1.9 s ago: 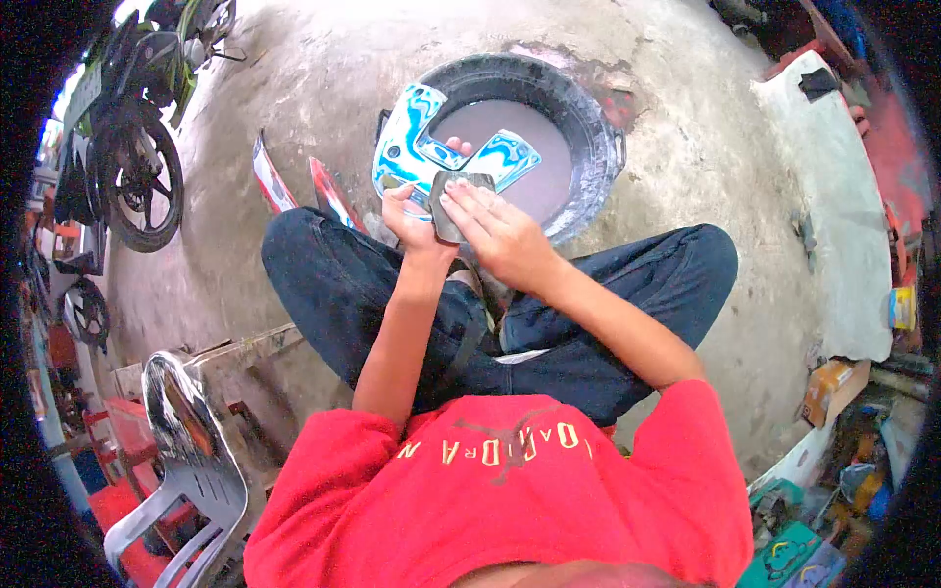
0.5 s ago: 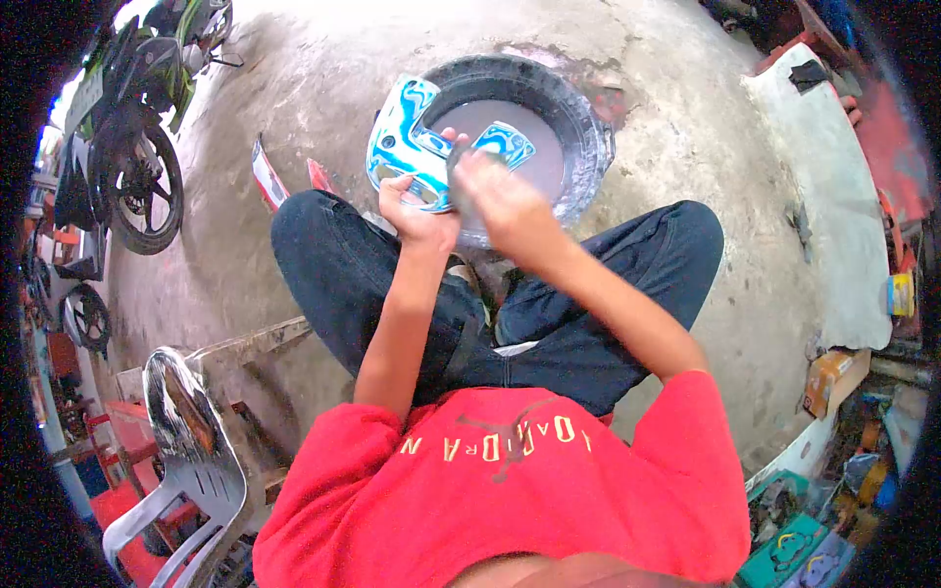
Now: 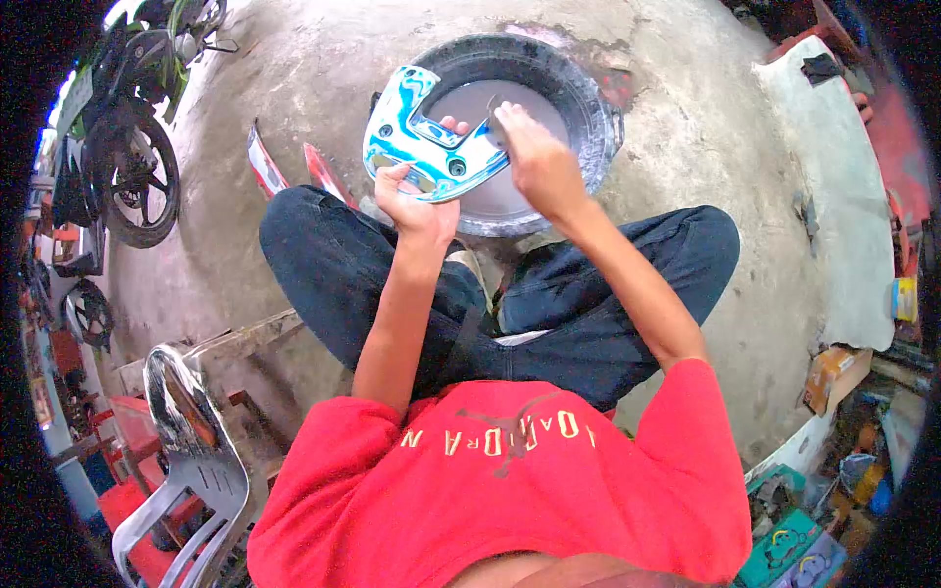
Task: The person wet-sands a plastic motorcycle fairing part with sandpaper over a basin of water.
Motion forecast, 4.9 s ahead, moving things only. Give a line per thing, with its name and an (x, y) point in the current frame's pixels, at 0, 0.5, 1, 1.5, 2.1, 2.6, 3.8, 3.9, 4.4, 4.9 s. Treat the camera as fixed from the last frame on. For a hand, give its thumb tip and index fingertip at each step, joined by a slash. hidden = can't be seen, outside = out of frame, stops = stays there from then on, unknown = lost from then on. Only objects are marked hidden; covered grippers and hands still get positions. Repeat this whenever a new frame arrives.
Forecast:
blue and white U-shaped plastic fairing part: (428, 151) (415, 143) (406, 145) (411, 147) (432, 155) (434, 158) (431, 150) stops
dark folded sandpaper piece: (497, 121) (555, 143) (515, 161) (525, 143) (495, 136) (480, 150) (467, 167) (500, 131) (475, 164) (520, 121)
left hand: (404, 164)/(420, 112) (400, 152)/(406, 113) (395, 151)/(395, 119) (399, 152)/(399, 118) (413, 164)/(423, 120) (418, 162)/(433, 123) (414, 162)/(428, 123) (416, 161)/(428, 122) (417, 162)/(426, 120) (412, 159)/(425, 112)
right hand: (515, 146)/(501, 114) (557, 128)/(554, 140) (516, 170)/(516, 172) (515, 139)/(520, 147) (506, 149)/(492, 118) (497, 163)/(485, 135) (489, 189)/(469, 161) (510, 158)/(496, 131) (496, 183)/(478, 156) (543, 123)/(536, 104)

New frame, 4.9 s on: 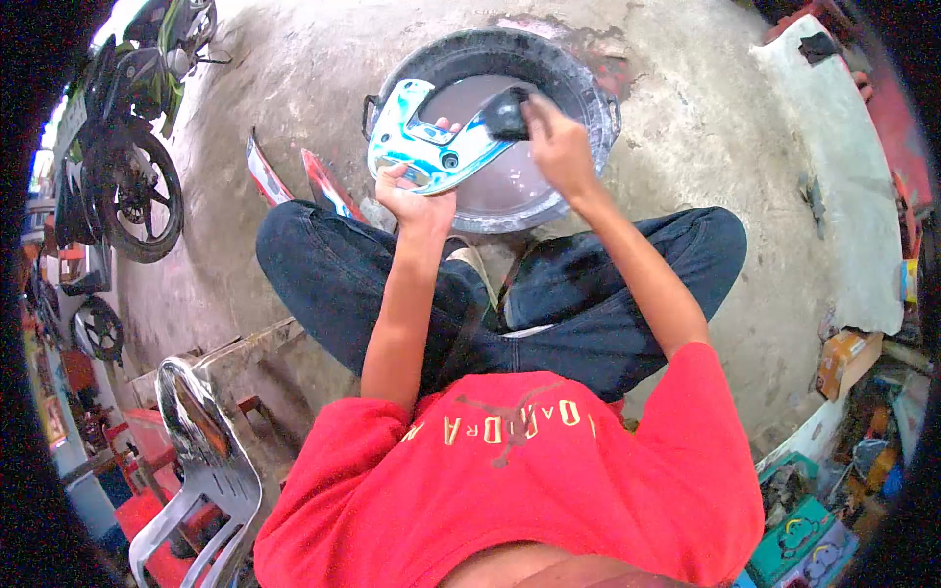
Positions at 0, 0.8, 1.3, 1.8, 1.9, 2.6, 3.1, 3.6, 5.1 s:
dark folded sandpaper piece: (507, 116) (477, 151) (494, 131) (453, 162) (493, 121) (482, 133) (466, 156) (459, 177) (489, 136)
left hand: (399, 163)/(411, 114) (397, 164)/(407, 117) (398, 168)/(413, 121) (394, 168)/(408, 122) (391, 167)/(406, 123) (398, 168)/(411, 125) (415, 157)/(429, 115) (423, 162)/(431, 119) (425, 164)/(415, 121)
right hand: (531, 117)/(523, 98) (507, 167)/(481, 144) (511, 154)/(492, 129) (482, 183)/(458, 161) (508, 140)/(495, 114) (498, 155)/(486, 130) (489, 183)/(471, 153) (482, 200)/(459, 171) (502, 156)/(486, 127)

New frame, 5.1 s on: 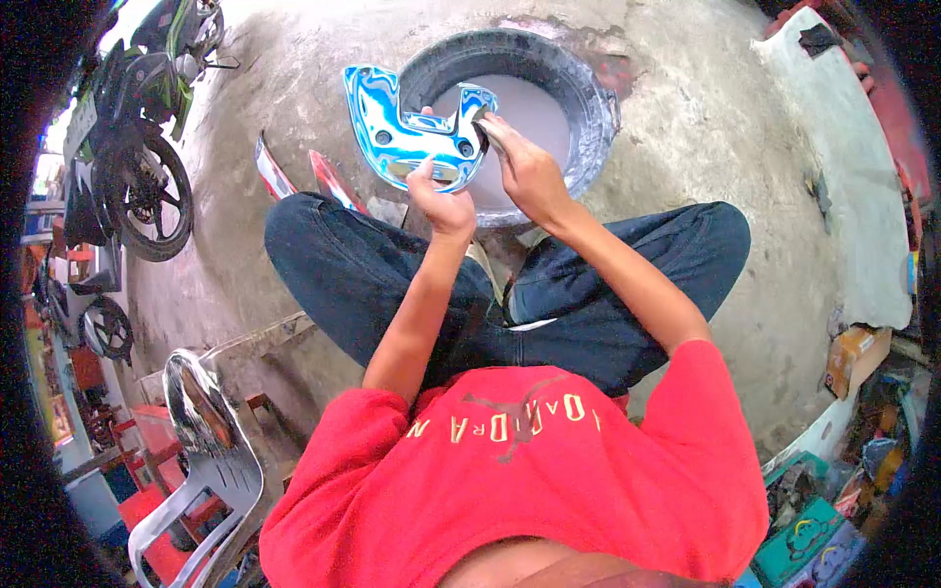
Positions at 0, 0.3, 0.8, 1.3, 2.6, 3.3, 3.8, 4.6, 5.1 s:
blue and white U-shaped plastic fairing part: (423, 141) (454, 138) (470, 140) (478, 147) (483, 144) (478, 143) (464, 143) (469, 141) (471, 138)
dark folded sandpaper piece: (487, 128) (503, 118) (512, 123) (517, 127) (555, 122) (542, 106) (487, 131) (499, 120) (511, 112)
left hand: (425, 155)/(415, 115) (445, 137)/(454, 123) (459, 138)/(472, 127) (465, 141)/(476, 129) (475, 148)/(473, 127) (469, 149)/(467, 126) (456, 144)/(460, 124) (459, 146)/(454, 122) (456, 147)/(451, 125)
right hand: (500, 147)/(484, 120) (514, 136)/(504, 114) (513, 136)/(508, 112) (516, 137)/(512, 117) (549, 111)/(555, 102) (542, 116)/(542, 109) (517, 156)/(495, 134) (519, 147)/(504, 125) (526, 124)/(513, 105)

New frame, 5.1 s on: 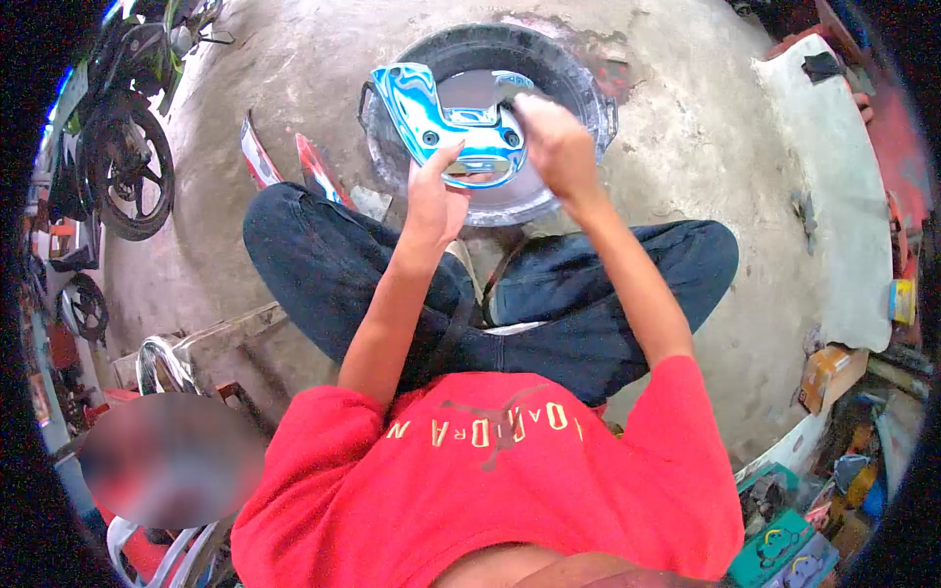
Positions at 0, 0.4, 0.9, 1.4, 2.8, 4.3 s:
dark folded sandpaper piece: (513, 112) (511, 102) (501, 123) (559, 124) (517, 130) (550, 133)
left hand: (455, 143)/(450, 120) (458, 142)/(461, 120) (455, 145)/(454, 124) (439, 130)/(461, 121) (452, 135)/(470, 123) (459, 137)/(459, 119)
right hand: (528, 126)/(516, 105) (530, 135)/(516, 113) (513, 147)/(501, 124) (562, 105)/(561, 103) (506, 143)/(520, 112) (536, 122)/(533, 113)

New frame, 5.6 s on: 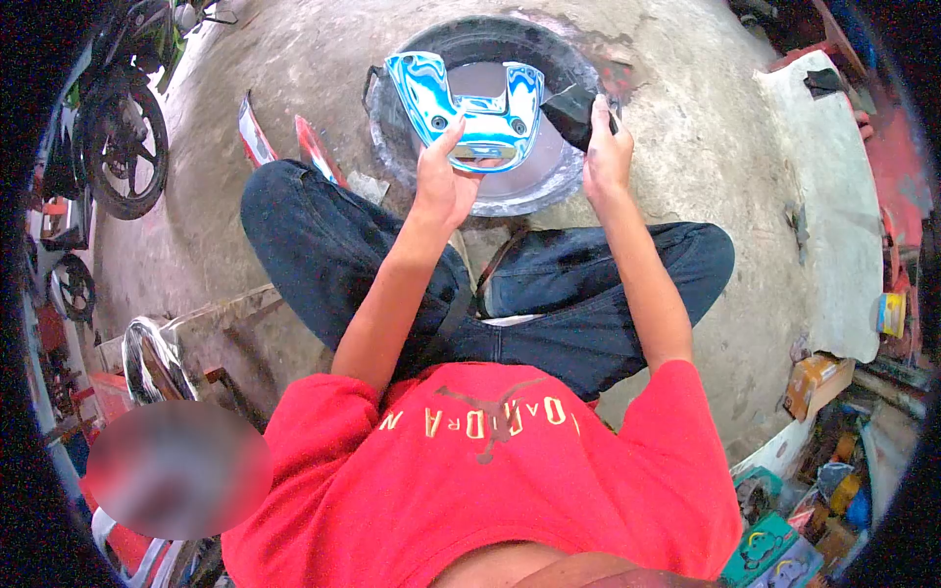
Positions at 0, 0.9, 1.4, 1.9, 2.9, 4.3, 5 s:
blue and white U-shaped plastic fairing part: (479, 125) (473, 125) (471, 125) (469, 124) (472, 128) (469, 124) (456, 121)
dark folded sandpaper piece: (573, 115) (507, 117) (523, 100) (505, 111) (525, 99) (514, 105) (494, 124)
left hand: (455, 118)/(472, 106) (456, 123)/(462, 109) (450, 124)/(452, 106) (448, 124)/(458, 110) (449, 124)/(460, 112) (447, 121)/(456, 109) (437, 119)/(448, 107)
right hand: (603, 97)/(582, 98) (512, 140)/(503, 113) (535, 130)/(516, 98) (521, 137)/(503, 111) (533, 118)/(520, 91) (524, 135)/(505, 107) (505, 149)/(487, 123)

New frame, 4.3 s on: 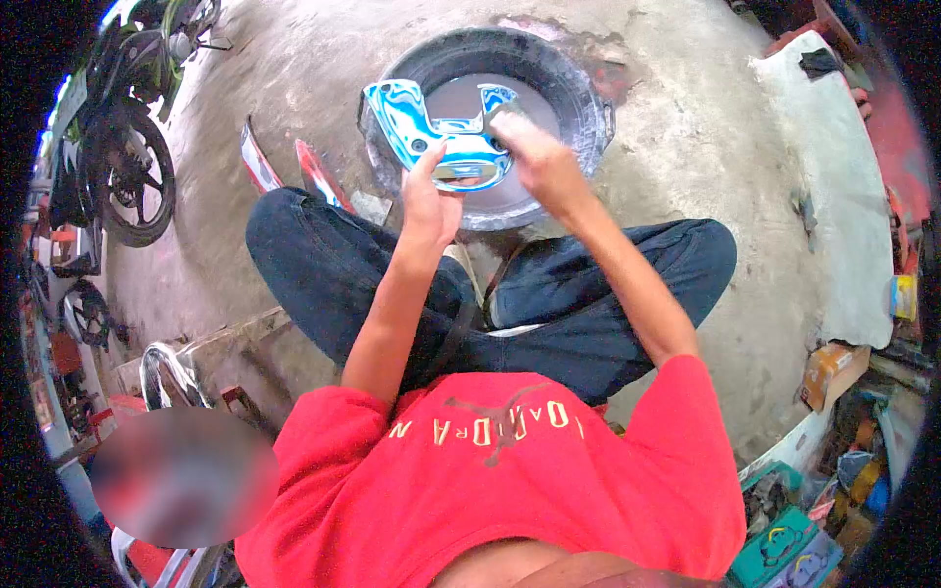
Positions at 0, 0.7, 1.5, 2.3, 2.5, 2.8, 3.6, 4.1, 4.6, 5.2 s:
dark folded sandpaper piece: (503, 121) (485, 143) (499, 128) (493, 129) (487, 143) (486, 142) (505, 118) (480, 151) (504, 112) (512, 111)
right hand: (516, 150)/(495, 124) (497, 166)/(477, 142) (511, 150)/(500, 125) (508, 159)/(487, 132) (496, 175)/(479, 147) (495, 175)/(480, 144) (515, 140)/(504, 109) (489, 187)/(468, 164) (516, 144)/(500, 118) (520, 138)/(508, 111)

